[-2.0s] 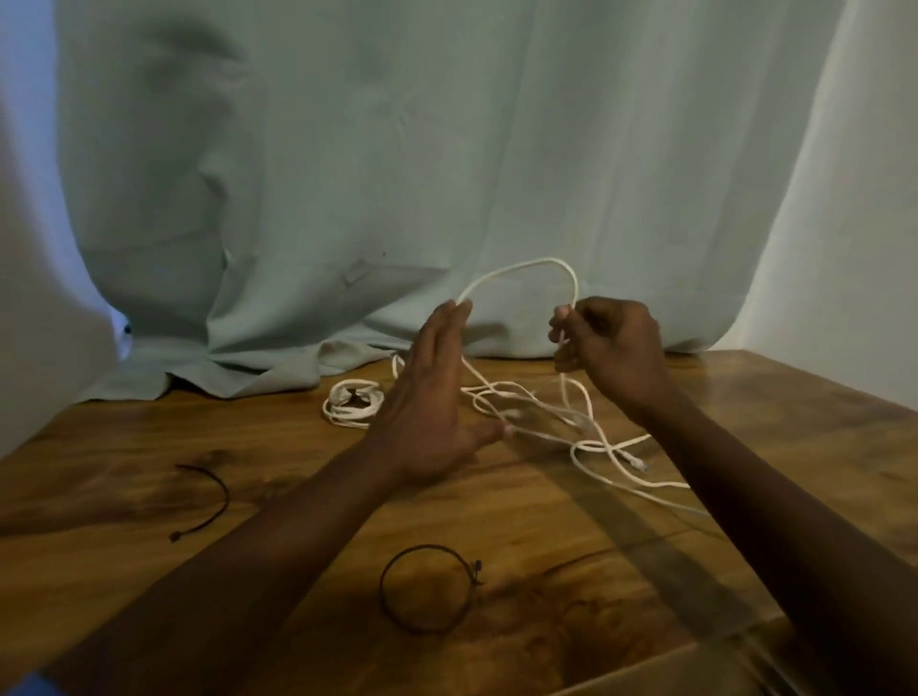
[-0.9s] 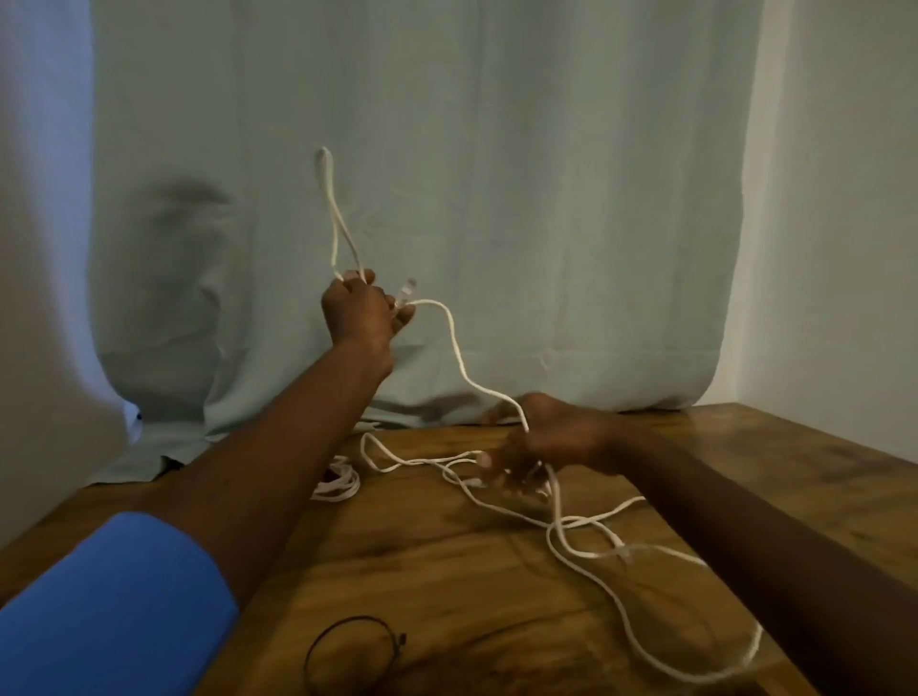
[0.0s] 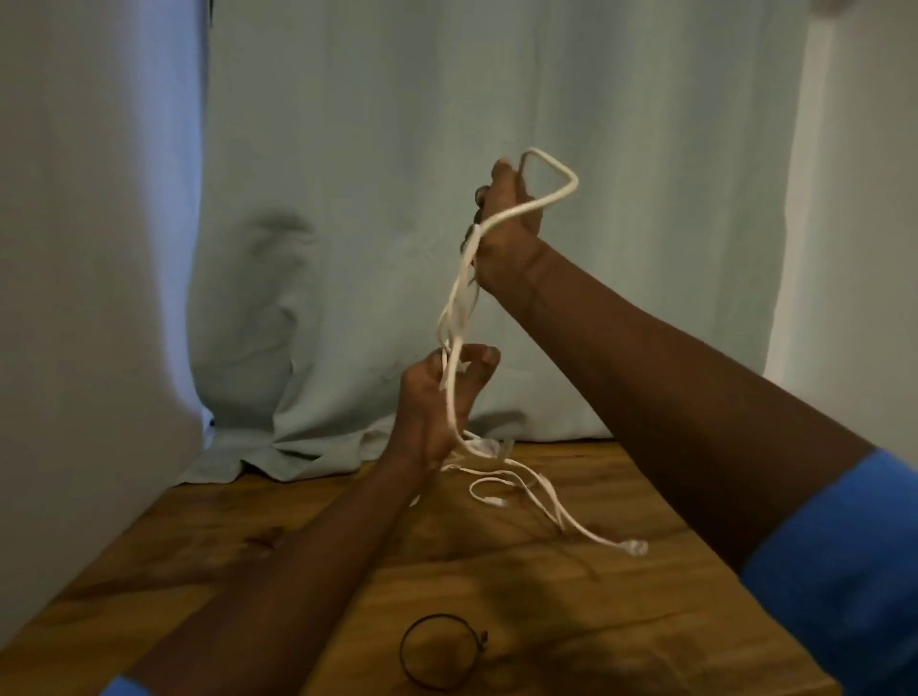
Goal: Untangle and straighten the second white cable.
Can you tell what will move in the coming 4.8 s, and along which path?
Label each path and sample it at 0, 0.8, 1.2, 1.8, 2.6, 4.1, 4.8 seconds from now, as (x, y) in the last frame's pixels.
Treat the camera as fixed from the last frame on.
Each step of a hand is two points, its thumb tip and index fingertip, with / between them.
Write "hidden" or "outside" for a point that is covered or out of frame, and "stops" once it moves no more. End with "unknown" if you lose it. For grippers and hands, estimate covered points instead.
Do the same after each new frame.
white network cable: (462, 294) (214, 333) (145, 409) (277, 372) (270, 462) (350, 449) (356, 474)
knotted white network cable: (538, 495) (461, 493) (494, 499) (493, 500) (474, 488) (494, 496) (494, 496)
left hand: (486, 348)/(484, 360) (254, 352)/(265, 379) (206, 392)/(222, 404) (313, 383)/(331, 411) (264, 424)/(274, 430) (309, 482)/(298, 474) (375, 445)/(376, 443)
right hand: (495, 167)/(484, 201) (466, 504)/(467, 477) (500, 506)/(503, 483) (533, 535)/(517, 498) (517, 504)/(503, 473) (395, 472)/(384, 485) (346, 479)/(336, 463)

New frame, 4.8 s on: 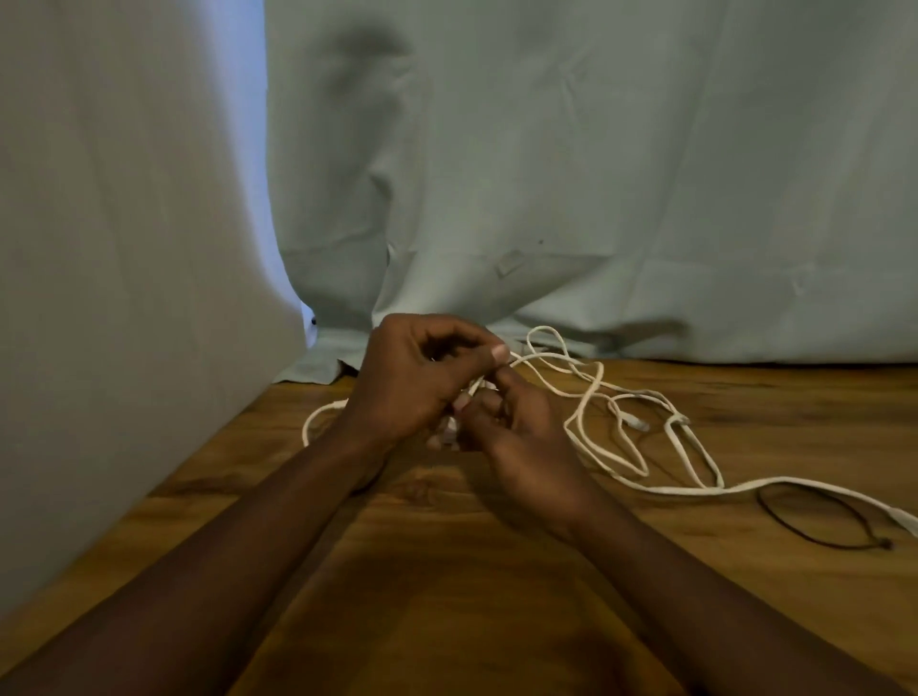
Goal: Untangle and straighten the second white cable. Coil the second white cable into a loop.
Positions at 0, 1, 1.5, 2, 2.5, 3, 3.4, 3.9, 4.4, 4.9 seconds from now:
white network cable: (470, 387) (548, 393) (510, 395) (507, 357) (551, 349) (528, 381) (569, 373) (584, 331) (509, 399) (494, 433)
left hand: (496, 349)/(498, 346) (518, 415)/(554, 381) (544, 407)/(498, 376) (491, 339)/(466, 357) (524, 382)/(540, 385) (484, 361)/(476, 370) (545, 392)/(554, 386) (550, 443)/(569, 462) (527, 415)/(558, 363) (534, 378)/(520, 358)
right hand: (457, 393)/(443, 370) (644, 298)/(623, 305) (534, 363)/(538, 416) (543, 355)/(585, 390) (628, 319)/(659, 354) (564, 346)/(603, 382) (637, 324)/(641, 362) (561, 337)/(552, 369) (520, 360)/(519, 436) (521, 355)/(545, 406)

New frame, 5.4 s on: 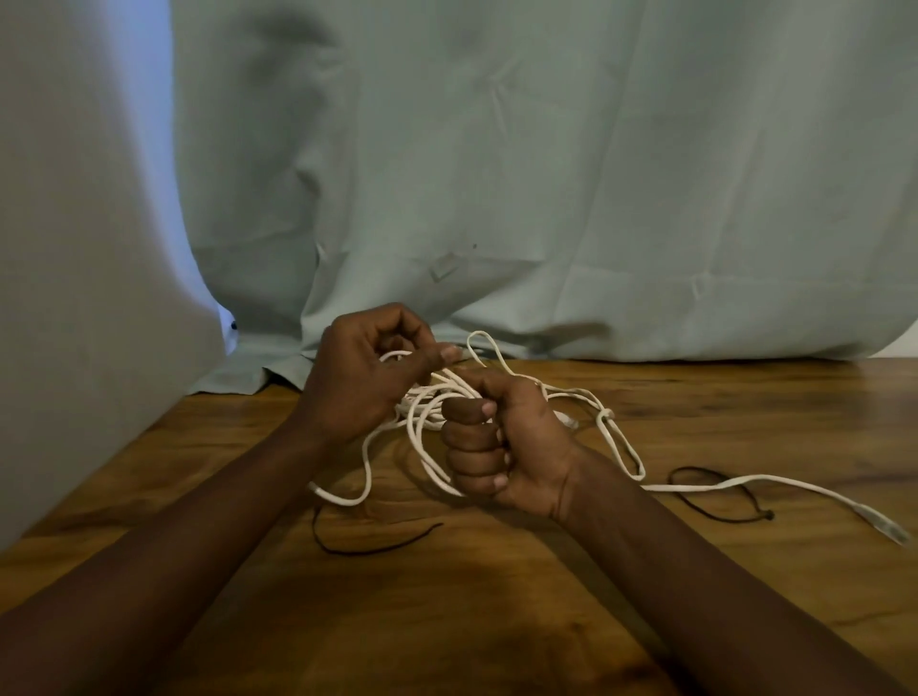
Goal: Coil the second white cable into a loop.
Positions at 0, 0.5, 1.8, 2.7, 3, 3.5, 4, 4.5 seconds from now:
white network cable: (433, 416) (515, 380) (474, 358) (508, 360) (513, 400) (403, 328) (492, 373) (522, 369)
left hand: (453, 347)/(428, 355) (491, 416)/(503, 392) (450, 425)/(465, 416) (441, 403)/(453, 399) (475, 429)/(469, 446) (364, 322)/(387, 299) (436, 387)/(452, 367) (505, 468)/(526, 435)
right hand: (455, 378)/(494, 408) (554, 349)/(565, 379) (455, 371)/(460, 392) (578, 310)/(559, 347) (527, 315)/(518, 339) (448, 357)/(461, 413) (528, 333)/(533, 363) (514, 322)/(500, 350)

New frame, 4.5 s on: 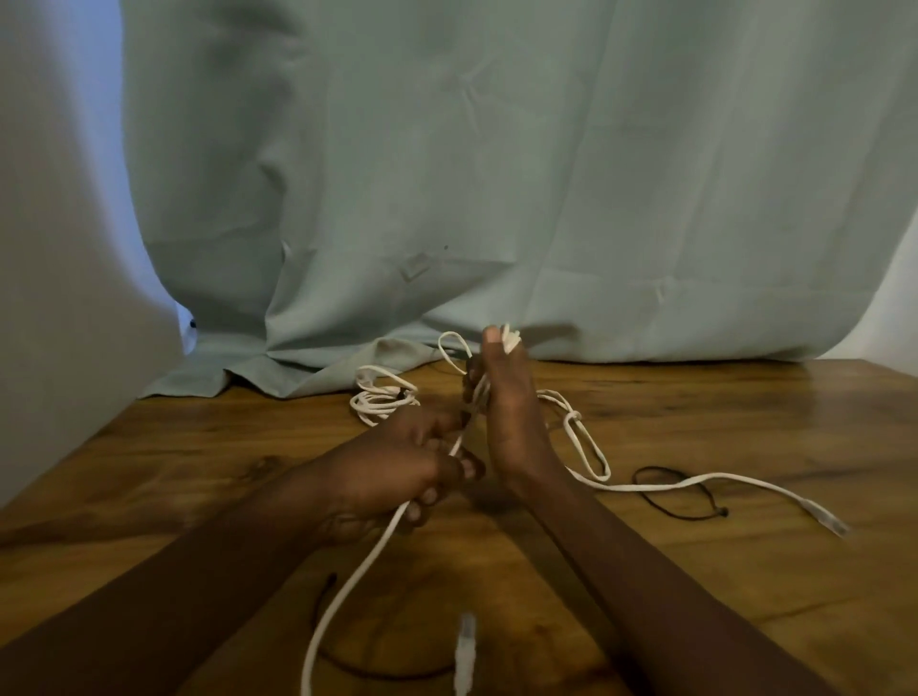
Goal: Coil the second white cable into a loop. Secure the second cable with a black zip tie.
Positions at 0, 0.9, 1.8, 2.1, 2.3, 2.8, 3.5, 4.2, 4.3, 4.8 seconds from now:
white network cable: (492, 373) (397, 443) (481, 395) (490, 388) (475, 392) (433, 398) (427, 476) (406, 447) (402, 446) (413, 441)
left hand: (474, 473)/(495, 439) (378, 355)/(364, 378) (439, 449)/(448, 457) (446, 480)/(466, 457) (454, 468)/(466, 465) (456, 422)/(455, 449) (435, 396)/(452, 389) (393, 353)/(421, 400) (381, 356)/(419, 385) (393, 360)/(392, 380)
right hand: (484, 326)/(470, 354) (413, 370)/(445, 426) (514, 356)/(510, 377) (527, 332)/(497, 366) (507, 324)/(467, 375) (471, 349)/(384, 470) (443, 357)/(433, 440) (426, 365)/(402, 396) (415, 370)/(379, 386) (432, 388)/(440, 396)

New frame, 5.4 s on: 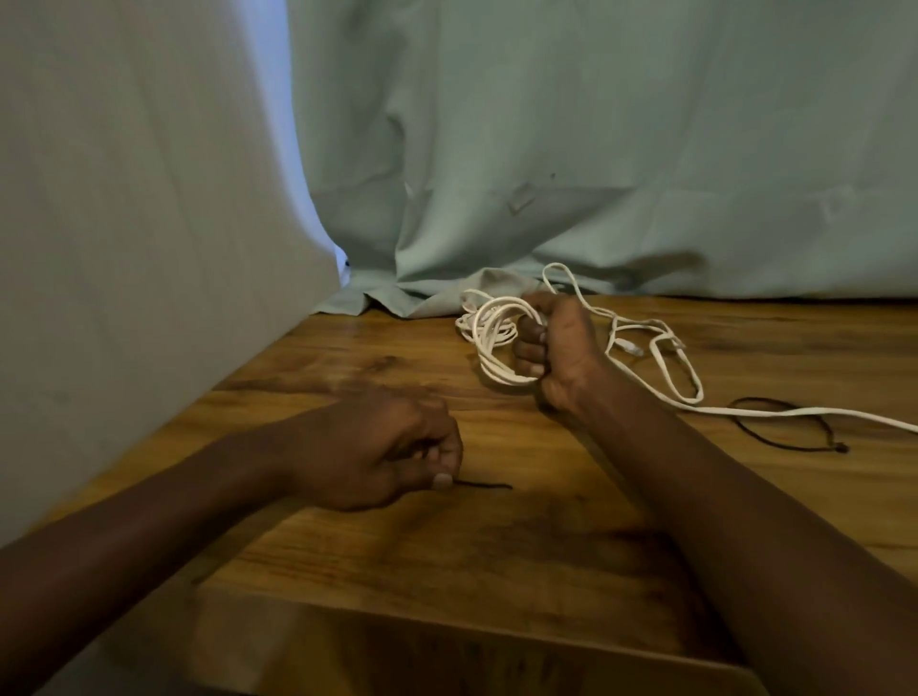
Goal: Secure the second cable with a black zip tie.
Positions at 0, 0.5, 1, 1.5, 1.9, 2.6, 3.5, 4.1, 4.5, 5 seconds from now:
white network cable: (505, 342) (487, 346) (484, 356) (466, 374) (472, 375) (472, 380) (476, 383) (460, 375) (456, 372) (467, 371)
curved black zip tie: (462, 482) (452, 311) (451, 313) hidden hidden hidden hidden (449, 302) (459, 312) (469, 313)
left hand: (451, 474)/(450, 480) (436, 313)/(437, 328) (451, 334)/(447, 353) (450, 337)/(441, 358) (458, 351)/(469, 362) (454, 363)/(462, 373) (482, 341)/(478, 343) (470, 315)/(471, 331) (455, 291)/(452, 287) (455, 313)/(466, 295)
right hand: (524, 304)/(532, 321) (498, 299)/(523, 326) (497, 305)/(490, 321) (474, 320)/(470, 326) (481, 321)/(474, 336) (477, 325)/(488, 352) (482, 324)/(473, 339) (461, 310)/(457, 326) (460, 317)/(457, 324) (471, 322)/(470, 328)

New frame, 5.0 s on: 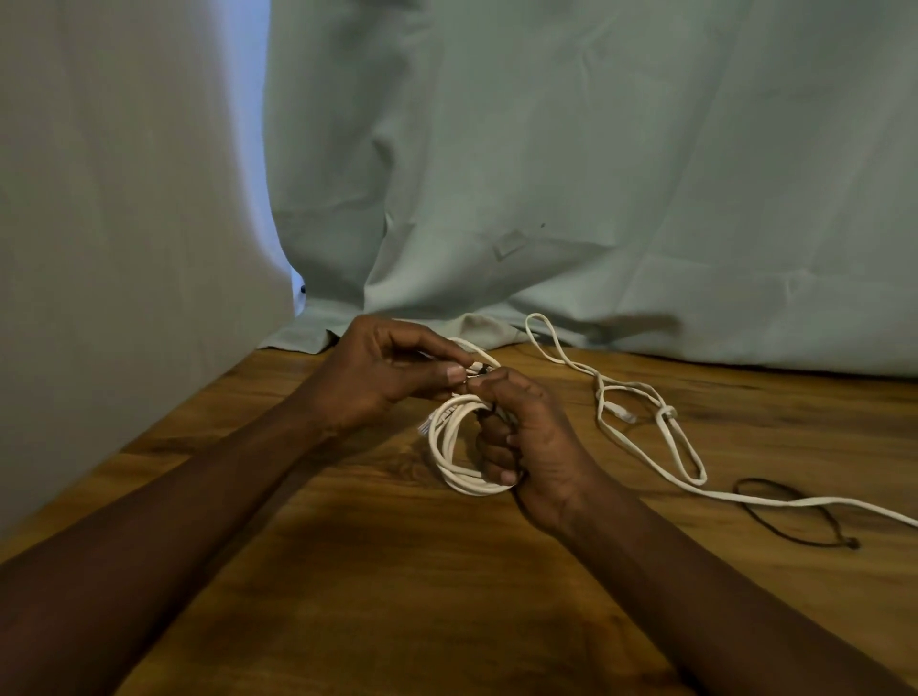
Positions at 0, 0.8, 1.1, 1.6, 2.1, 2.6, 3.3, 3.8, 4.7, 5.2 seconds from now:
white network cable: (468, 445) (469, 453) (468, 454) (471, 452) (468, 456) (466, 451) (466, 459) (463, 457) (463, 450) (449, 456)
curved black zip tie: (470, 375) (461, 390) (459, 391) (464, 388) (466, 387) (461, 385) (456, 394) (453, 395) (453, 371) (440, 377)
left hand: (459, 375)/(470, 354) (451, 391)/(458, 371) (451, 396)/(455, 374) (449, 383)/(460, 370) (457, 395)/(463, 380) (449, 391)/(457, 376) (454, 388)/(464, 386) (454, 390)/(470, 388) (422, 331)/(430, 336) (408, 335)/(415, 336)
right hand: (472, 386)/(475, 395) (469, 396)/(483, 411) (470, 395)/(484, 413) (471, 394)/(487, 412) (466, 394)/(479, 408) (462, 386)/(474, 408) (456, 395)/(467, 411) (454, 390)/(454, 409) (463, 389)/(471, 411) (451, 395)/(459, 409)

